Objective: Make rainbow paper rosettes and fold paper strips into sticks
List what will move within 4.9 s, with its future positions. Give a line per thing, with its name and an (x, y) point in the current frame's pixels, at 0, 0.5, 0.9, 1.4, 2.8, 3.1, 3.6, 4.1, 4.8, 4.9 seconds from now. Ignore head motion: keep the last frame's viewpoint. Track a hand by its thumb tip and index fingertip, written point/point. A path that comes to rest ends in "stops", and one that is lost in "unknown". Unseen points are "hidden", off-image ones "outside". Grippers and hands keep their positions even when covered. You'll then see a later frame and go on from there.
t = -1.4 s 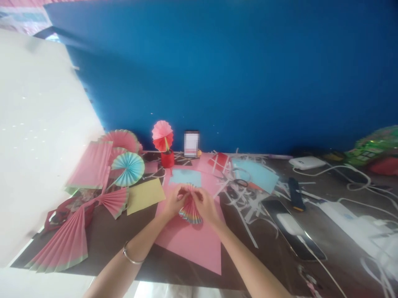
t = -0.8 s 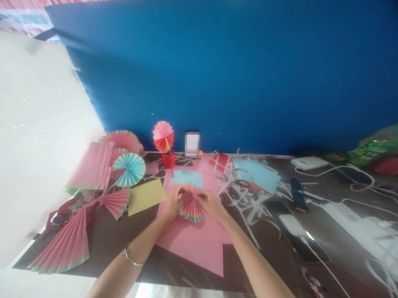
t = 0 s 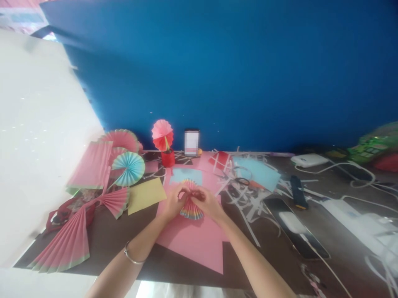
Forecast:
left hand: (189, 191)/(189, 194) (192, 194)/(189, 194) (193, 196)/(189, 193) (194, 196)/(189, 194) (191, 195)/(187, 192) (190, 195)/(186, 193) (188, 190)/(184, 193) (187, 190)/(182, 189) stops
right hand: (193, 196)/(190, 192) (199, 189)/(196, 190) (197, 195)/(195, 195) (194, 198)/(195, 200) (189, 198)/(190, 199) (192, 196)/(193, 201) (191, 195)/(196, 194) (194, 191)/(193, 190) (194, 197)/(191, 199) (194, 196)/(191, 198)

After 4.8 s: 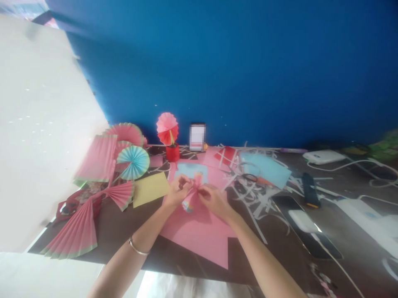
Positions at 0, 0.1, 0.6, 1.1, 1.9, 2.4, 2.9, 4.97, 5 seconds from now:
pink pleated paper rosette with rainbow edges: (192, 193) (192, 192) (189, 188) (191, 190) (197, 191) (197, 191) (197, 190) (188, 183) (188, 183)
left hand: (193, 182)/(187, 182) (193, 182)/(187, 182) (188, 178)/(182, 178) (192, 181)/(185, 180) (191, 181)/(187, 181) (198, 186)/(199, 186) (195, 183)/(194, 188) (198, 190)/(201, 192) (198, 190)/(201, 192)
right hand: (200, 192)/(197, 194) (200, 192)/(196, 193) (204, 190)/(204, 193) (198, 186)/(197, 186) (203, 183)/(205, 187) (202, 183)/(203, 187) (202, 183)/(204, 186) stops

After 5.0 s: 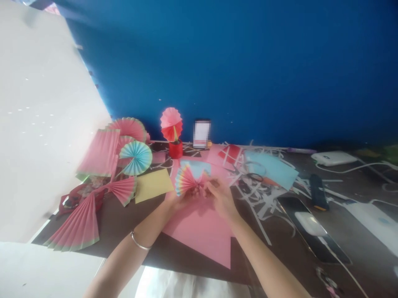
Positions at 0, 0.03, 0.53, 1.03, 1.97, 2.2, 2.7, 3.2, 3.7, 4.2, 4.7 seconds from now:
pink pleated paper rosette with rainbow edges: (192, 180) (191, 180) (195, 181) (192, 178) (193, 180) (196, 183) (198, 188) stops
left hand: (201, 188)/(204, 190) (201, 188)/(204, 190) (194, 180)/(195, 177) (191, 177)/(191, 175) unknown
right hand: (208, 182)/(209, 181) (208, 183)/(208, 182) (210, 180)/(212, 181) (210, 180)/(212, 181) (205, 185)/(203, 187) (201, 187)/(198, 188) (197, 189)/(201, 195) (201, 186)/(208, 198) (203, 185)/(209, 197) (203, 186)/(207, 197) (201, 188)/(207, 198)

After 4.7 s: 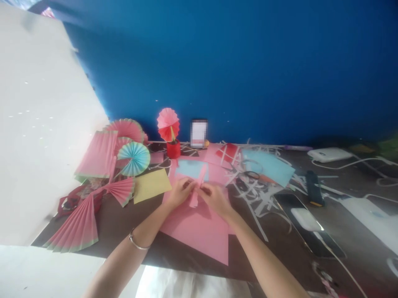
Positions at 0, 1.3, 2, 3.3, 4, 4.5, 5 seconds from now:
right hand: (198, 187)/(204, 197) (203, 185)/(202, 189) (205, 187)/(202, 188) (202, 183)/(202, 187) (204, 185)/(201, 185) (202, 182)/(198, 183) (200, 183)/(196, 184)

